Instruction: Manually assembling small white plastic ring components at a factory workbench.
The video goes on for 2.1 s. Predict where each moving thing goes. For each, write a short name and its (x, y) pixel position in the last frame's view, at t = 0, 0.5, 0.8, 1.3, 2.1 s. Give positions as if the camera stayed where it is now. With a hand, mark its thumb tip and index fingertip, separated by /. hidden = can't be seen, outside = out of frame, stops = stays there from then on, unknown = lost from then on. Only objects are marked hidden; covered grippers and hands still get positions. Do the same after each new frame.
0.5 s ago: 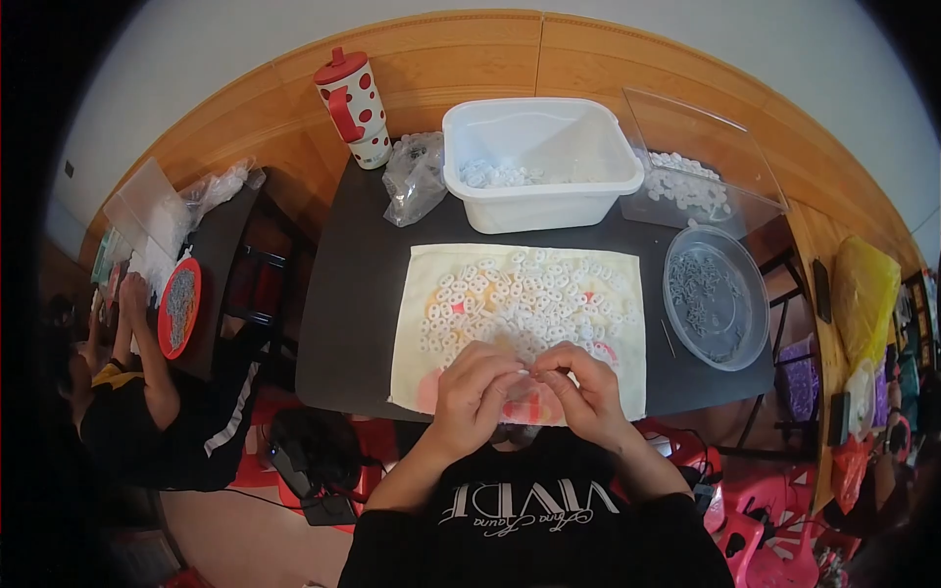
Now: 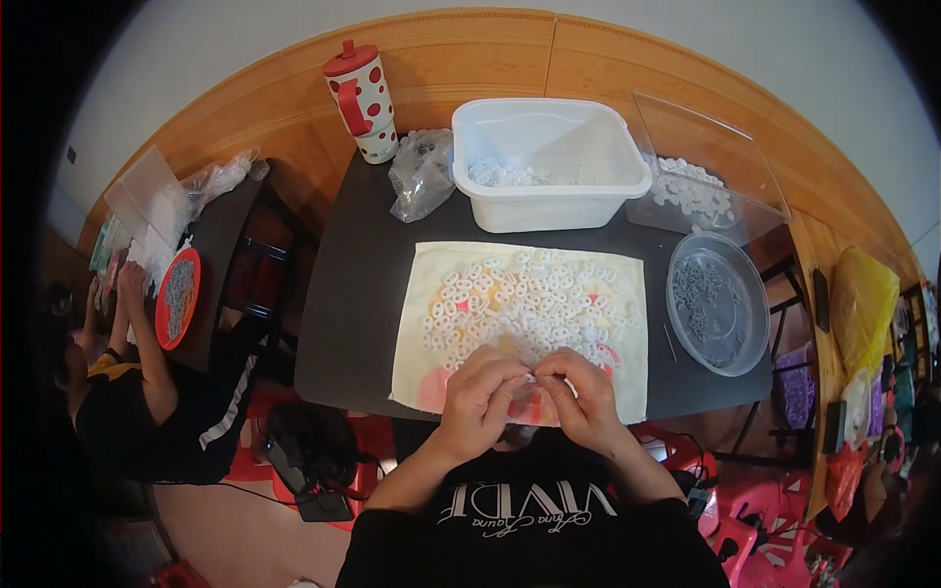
small white plastic ring component: (529, 378) (531, 378) (534, 368) (536, 375) (507, 362)
left hand: (518, 377)/(523, 370) (520, 375)/(523, 372) (520, 371)/(524, 365) (530, 385)/(531, 372) (502, 374)/(506, 360)
right hand: (543, 381)/(542, 374) (542, 379)/(539, 375) (567, 370)/(566, 354) (545, 373)/(548, 365) (610, 357)/(609, 349)

